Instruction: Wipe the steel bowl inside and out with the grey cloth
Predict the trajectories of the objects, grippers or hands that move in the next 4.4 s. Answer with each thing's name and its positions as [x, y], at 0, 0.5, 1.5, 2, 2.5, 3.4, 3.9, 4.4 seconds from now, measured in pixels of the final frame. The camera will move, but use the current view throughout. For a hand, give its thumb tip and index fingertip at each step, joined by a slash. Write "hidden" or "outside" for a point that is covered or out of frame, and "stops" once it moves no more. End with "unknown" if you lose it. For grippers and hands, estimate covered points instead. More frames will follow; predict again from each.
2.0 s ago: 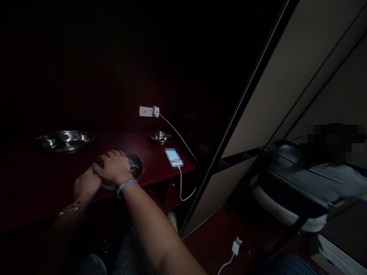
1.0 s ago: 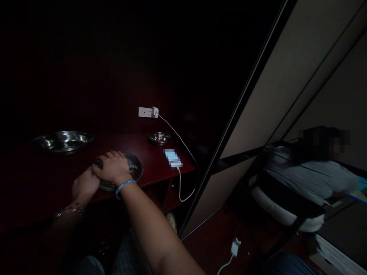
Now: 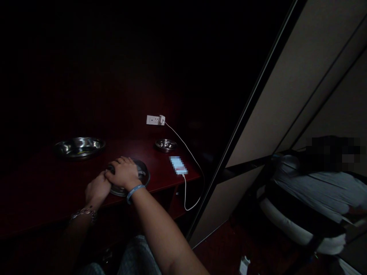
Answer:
grey cloth: [115, 168] [122, 167] [118, 168] [121, 167] [128, 169] [135, 170] [134, 167] [144, 166]
right hand: [105, 171]/[109, 163] [112, 166]/[113, 160] [105, 168]/[106, 160] [110, 166]/[110, 163] [105, 174]/[108, 164] [113, 163]/[117, 162] [113, 165]/[117, 163] [127, 157]/[129, 157]

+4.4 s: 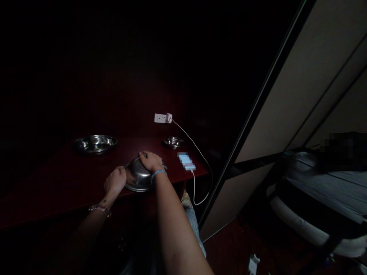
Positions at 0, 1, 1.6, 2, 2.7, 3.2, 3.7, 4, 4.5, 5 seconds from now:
steel bowl: [142, 174] [141, 169] [140, 169] [140, 168] [139, 167] [135, 167] [133, 168] [136, 166] [140, 168] [141, 169]
grey cloth: [154, 162] [141, 163] [154, 162] [138, 164] [153, 160] [136, 162] [143, 164] [149, 161] [153, 157] [151, 157]
right hand: [138, 153]/[139, 153] [115, 167]/[116, 166] [153, 153]/[153, 153] [114, 172]/[111, 167] [155, 152]/[153, 150] [122, 162]/[127, 152] [135, 161]/[139, 152] [151, 158]/[150, 153] [157, 152]/[151, 152] [149, 151]/[149, 150]

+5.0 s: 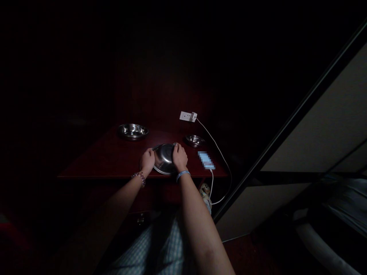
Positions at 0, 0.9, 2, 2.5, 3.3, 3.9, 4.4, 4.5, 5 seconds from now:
grey cloth: [177, 150] [166, 153] [183, 162] [190, 166] [190, 164] [181, 152] [178, 157] [174, 156] [163, 153]
right hand: [177, 144]/[175, 143] [154, 152]/[152, 151] [186, 154]/[180, 159] [180, 161]/[180, 153] [181, 162]/[180, 156] [180, 148]/[178, 145] [167, 151]/[167, 144] [162, 152]/[163, 144] [166, 151]/[161, 142]

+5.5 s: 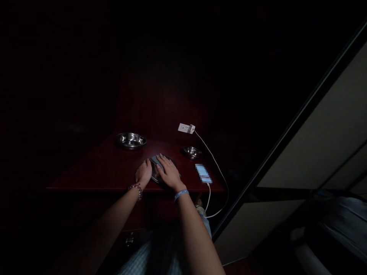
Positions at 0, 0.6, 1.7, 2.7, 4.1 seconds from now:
left hand: [148, 159]/[150, 163] [151, 159]/[151, 163] [147, 159]/[150, 162] [149, 158]/[151, 163] [157, 157]/[152, 162]
right hand: [157, 166]/[156, 156] [157, 166]/[156, 156] [153, 167]/[149, 159] [156, 173]/[157, 157] [162, 160]/[161, 156]

